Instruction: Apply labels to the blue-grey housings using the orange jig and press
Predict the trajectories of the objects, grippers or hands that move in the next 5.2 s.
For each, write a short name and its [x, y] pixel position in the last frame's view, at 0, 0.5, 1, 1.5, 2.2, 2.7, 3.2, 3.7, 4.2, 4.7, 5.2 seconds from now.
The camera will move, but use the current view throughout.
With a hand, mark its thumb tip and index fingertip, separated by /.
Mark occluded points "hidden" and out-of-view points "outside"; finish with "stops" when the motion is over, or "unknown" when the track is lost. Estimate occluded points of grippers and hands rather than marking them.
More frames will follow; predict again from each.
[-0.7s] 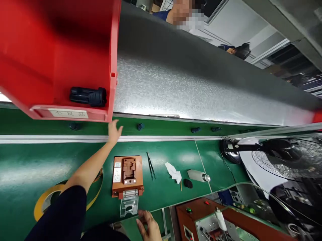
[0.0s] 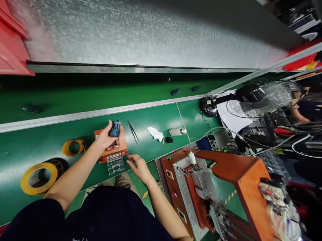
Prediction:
blue-grey housing: [115, 129] [118, 159] [113, 141] stops
black tweezers: [133, 132] [133, 132] [133, 132] [133, 132] [136, 132] [136, 136] [98, 141] [113, 136] [125, 129] stops
yellow label roll with loose strip: [40, 178] [40, 178] [40, 178] [40, 178] [40, 178] [47, 177] [46, 178] [47, 178] stops
clear hinged jig cover: [116, 165] [116, 165] [116, 165] [115, 154] [117, 149] stops
small dark label with red lettering: hidden hidden hidden hidden hidden [82, 151] [83, 158] [97, 150] [115, 143] stops
left hand: [114, 121]/[122, 125] [113, 154]/[120, 154] [112, 176]/[106, 170] [104, 160]/[108, 155] [96, 146]/[94, 142] [84, 152]/[79, 148] [83, 159]/[82, 162] [84, 145]/[83, 145] [102, 152]/[99, 148] [117, 160]/[117, 152] [117, 160]/[118, 152]
right hand: [130, 161]/[128, 159] [121, 168]/[117, 147] [114, 150]/[109, 133] [119, 144]/[114, 139] [137, 138]/[138, 136] [134, 141]/[133, 139] [90, 148]/[91, 145] [104, 143]/[106, 141] [119, 136]/[121, 134] stops

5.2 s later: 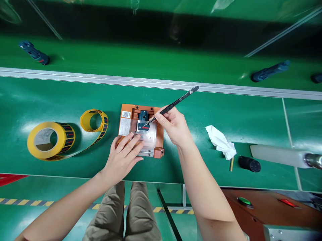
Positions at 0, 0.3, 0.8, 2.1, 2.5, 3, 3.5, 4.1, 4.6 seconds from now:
black tweezers: [172, 106] [173, 105] [171, 104] [175, 118] [179, 116] stops
clear hinged jig cover: [143, 139] [143, 139] [143, 139] [141, 170] [140, 165] stops
left hand: [139, 155]/[145, 143] [141, 154]/[145, 139] [140, 152]/[145, 136] [138, 190]/[145, 186] [133, 126]/[136, 131] [140, 125]/[139, 130] [140, 126]/[139, 130] [137, 125]/[138, 130] [132, 122]/[134, 130]
right hand: [156, 114]/[157, 114] [156, 114]/[157, 114] [155, 114]/[157, 112] [178, 124]/[179, 116] [155, 126]/[151, 129] [149, 125]/[149, 130] [150, 126]/[151, 130] [149, 131]/[141, 127] [147, 124]/[146, 118]

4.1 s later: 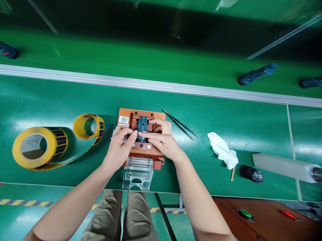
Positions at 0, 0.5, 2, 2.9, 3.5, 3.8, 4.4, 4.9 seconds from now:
right hand: [148, 139]/[140, 135] [146, 133]/[145, 124] unknown

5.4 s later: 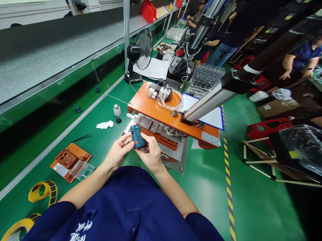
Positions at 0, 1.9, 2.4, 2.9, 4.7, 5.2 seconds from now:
blue-grey housing: [137, 137] [145, 153] [147, 155] [142, 158] [169, 137] [171, 138]
blue-grey housing: hidden hidden hidden hidden [189, 162] [159, 163]
small dark label with red lettering: [140, 144] hidden hidden [141, 158] hidden hidden
right hand: [135, 147]/[141, 134] [140, 156]/[143, 152] [143, 159]/[145, 153] [144, 160]/[145, 154] [188, 164]/[189, 164] unknown

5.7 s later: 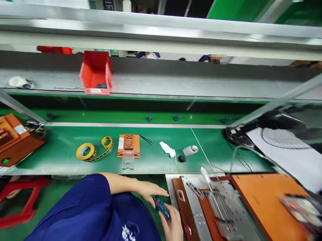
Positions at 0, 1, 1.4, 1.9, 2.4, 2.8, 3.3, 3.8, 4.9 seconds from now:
blue-grey housing: [162, 208] [102, 113] [101, 114] stops
blue-grey housing: [149, 118] [149, 118] [148, 119] [141, 125] [132, 146] [130, 141] stops
black tweezers: [146, 140] [146, 140] [146, 140] [146, 140] [146, 140] [146, 140] [146, 140] [147, 140] [152, 136]
yellow label roll with loose strip: [86, 151] [86, 151] [86, 151] [86, 151] [86, 151] [86, 151] [86, 151] [89, 150] [92, 147]
clear hinged jig cover: [128, 163] [128, 163] [128, 163] [128, 163] [128, 163] [128, 163] [129, 152] [131, 150] [131, 150]
left hand: [158, 212]/[168, 199] [107, 115]/[98, 113] [148, 119]/[147, 114] [141, 118]/[145, 120] [131, 137]/[135, 142] [124, 156]/[120, 158] [121, 144]/[125, 146] [103, 148]/[101, 146] [114, 133]/[113, 131]
right hand: [163, 212]/[164, 208] [136, 160]/[136, 160] [137, 165]/[137, 162] [145, 153]/[144, 155] [132, 150]/[133, 136] [130, 145]/[129, 134] [138, 139]/[138, 135] [148, 144]/[151, 144] [151, 142]/[152, 141]

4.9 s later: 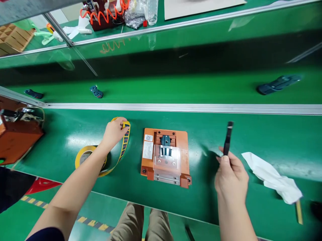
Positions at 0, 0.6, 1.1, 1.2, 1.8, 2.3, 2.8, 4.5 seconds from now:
black tweezers: [227, 141] [169, 135] [162, 130] [176, 129] [200, 136] [198, 137] [197, 135] [204, 141]
yellow label roll with loose strip: [88, 158] [84, 162] [85, 163] [86, 162] [93, 162] stops
clear hinged jig cover: [167, 161] [167, 161] [167, 161] [167, 161] [167, 161] [167, 161] [167, 161] [166, 194]
small dark label with red lettering: hidden [129, 143] [133, 144] [143, 143] [168, 152] stops
left hand: [129, 127]/[128, 122] [122, 145]/[122, 146] [124, 140]/[126, 140] [128, 134]/[125, 133] [158, 173]/[160, 161] [165, 182]/[169, 171] [166, 179]/[172, 162] [158, 192]/[157, 175]
right hand: [224, 155]/[222, 150] [151, 141]/[153, 136] [145, 138]/[148, 136] [156, 139]/[158, 136] [181, 146]/[182, 144] [181, 147]/[181, 144] [180, 146]/[181, 144] [174, 157]/[164, 152]

